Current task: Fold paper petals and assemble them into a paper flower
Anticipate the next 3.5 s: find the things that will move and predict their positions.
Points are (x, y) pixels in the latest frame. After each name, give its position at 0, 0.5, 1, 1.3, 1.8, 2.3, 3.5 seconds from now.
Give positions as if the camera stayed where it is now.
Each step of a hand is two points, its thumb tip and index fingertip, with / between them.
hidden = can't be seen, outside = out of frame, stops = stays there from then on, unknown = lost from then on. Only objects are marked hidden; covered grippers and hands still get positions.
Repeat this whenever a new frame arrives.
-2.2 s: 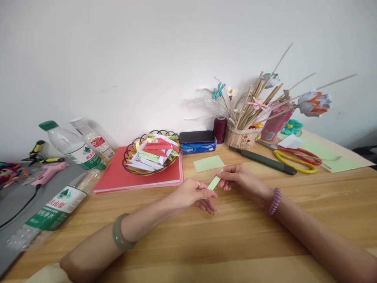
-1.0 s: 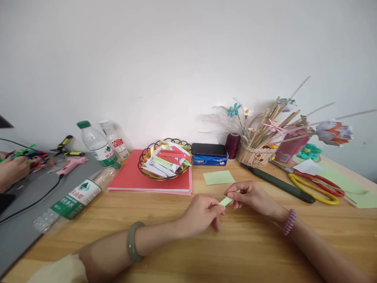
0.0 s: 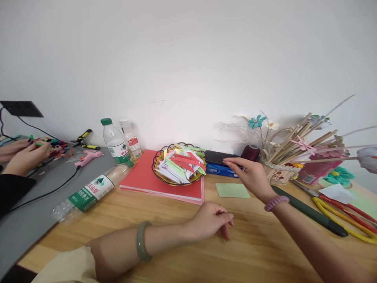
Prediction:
small light green paper rectangle: (233, 190) (236, 212) (244, 227) (246, 228) (249, 229) (247, 228) (242, 226)
left hand: (236, 214)/(231, 227) (227, 223)/(225, 221) (232, 232)/(227, 235) (235, 228)/(237, 235) (231, 218)/(235, 226) (228, 220)/(230, 222) (226, 230)/(244, 222)
right hand: (225, 165)/(218, 163) (250, 226)/(238, 221) (273, 253)/(256, 240) (269, 236)/(266, 241) (266, 226)/(272, 240) (266, 222)/(272, 237) (269, 229)/(255, 227)

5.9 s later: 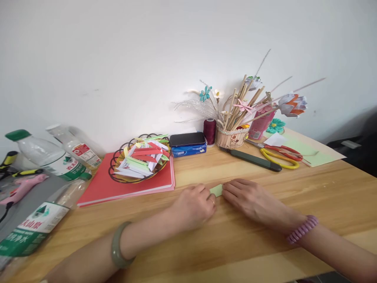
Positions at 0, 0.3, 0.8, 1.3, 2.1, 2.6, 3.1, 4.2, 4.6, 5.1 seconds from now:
small light green paper rectangle: (217, 190) (215, 187) (216, 188) (228, 176) (213, 184) (213, 192) (213, 193) (213, 197) stops
left hand: (212, 205)/(208, 202) (210, 192)/(208, 195) (209, 185)/(212, 189) (192, 175)/(195, 179) (216, 184)/(221, 177) (210, 184)/(218, 185) (204, 208)/(205, 208) (204, 223)/(205, 222) (203, 223)/(204, 224) (206, 222)/(209, 212)

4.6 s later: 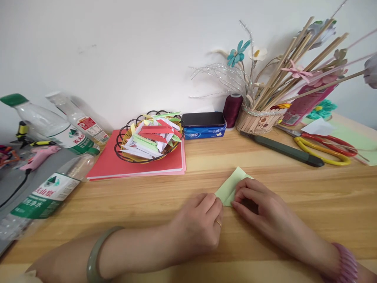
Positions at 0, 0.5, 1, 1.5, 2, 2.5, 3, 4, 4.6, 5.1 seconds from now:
small light green paper rectangle: (232, 189) (230, 188) (230, 188) (235, 190) (235, 205) (245, 224) (243, 226) stops
left hand: (219, 216)/(219, 216) (223, 216)/(227, 205) (223, 213)/(223, 208) (221, 210)/(220, 204) (219, 209)/(218, 207) (213, 204)/(221, 202) (215, 203)/(222, 201) (219, 203)/(219, 202) (213, 203)/(224, 203) (203, 200)/(223, 206)
right hand: (236, 199)/(238, 208) (235, 197)/(238, 207) (236, 197)/(241, 205) (246, 211)/(233, 206) (234, 225)/(226, 215) (235, 192)/(233, 195) (243, 208)/(232, 204) (246, 208)/(232, 205) (250, 208)/(232, 202) (262, 235)/(244, 218)

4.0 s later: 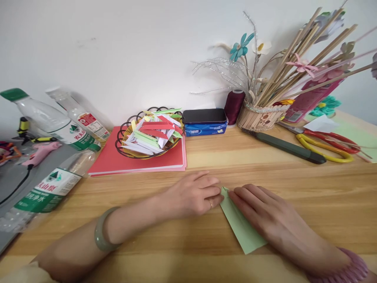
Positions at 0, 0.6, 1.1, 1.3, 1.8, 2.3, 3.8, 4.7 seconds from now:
small light green paper rectangle: (243, 222) (243, 223) (243, 221) (242, 221) (236, 203) (236, 198) (232, 196) (240, 207)
left hand: (220, 199)/(220, 198) (214, 199)/(224, 199) (204, 196)/(224, 202) (201, 199)/(222, 214) (233, 228)/(229, 218) (223, 214)/(220, 215) (225, 223)/(223, 221) (219, 207)/(220, 202)
right hand: (247, 204)/(233, 201) (251, 204)/(233, 198) (262, 230)/(245, 214) (256, 245)/(242, 223) (250, 233)/(237, 210) (248, 218)/(241, 221) (240, 205)/(243, 216) (234, 256)/(224, 222)

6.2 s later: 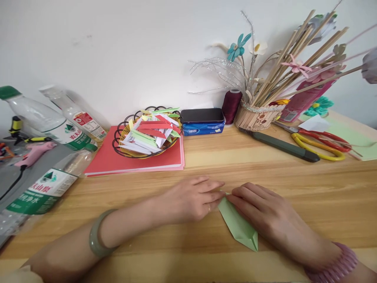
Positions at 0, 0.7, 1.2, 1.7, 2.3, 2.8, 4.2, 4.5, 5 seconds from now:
small light green paper rectangle: (239, 222) (239, 212) (231, 207) (229, 198) (228, 194) (228, 192) (229, 194) stops
left hand: (216, 205)/(222, 202) (216, 204)/(217, 201) (220, 216)/(214, 207) (217, 204)/(215, 207) (213, 198)/(214, 203) (215, 196)/(214, 200) (219, 211)/(225, 205) (208, 215)/(217, 206) (207, 209)/(214, 205)
right hand: (238, 206)/(228, 205) (264, 218)/(249, 207) (268, 232)/(253, 217) (251, 207)/(243, 207) (250, 203)/(244, 206) (244, 193)/(245, 202) (267, 230)/(237, 212) (270, 227)/(240, 209) (270, 229)/(246, 205)

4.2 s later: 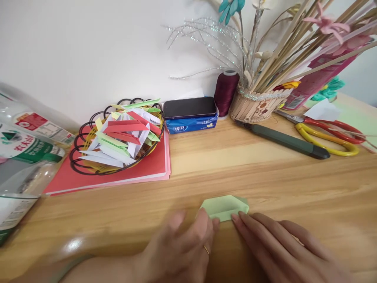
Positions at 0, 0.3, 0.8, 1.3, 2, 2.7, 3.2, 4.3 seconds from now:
small light green paper rectangle: (224, 208) (223, 210) (223, 213) (230, 206) (231, 201) (228, 180) (225, 176) (224, 170)
left hand: (211, 241)/(219, 225) (198, 244)/(210, 226) (197, 235)/(205, 226) (223, 203)/(223, 180) (218, 226)/(218, 223) (210, 182)/(210, 184) (209, 181)/(204, 184) (208, 174)/(210, 179)
right hand: (271, 255)/(233, 231) (276, 255)/(238, 228) (275, 257)/(244, 223) outside/(219, 266) (260, 204)/(240, 188) (256, 187)/(245, 187) (247, 182)/(233, 171) (242, 173)/(239, 177)

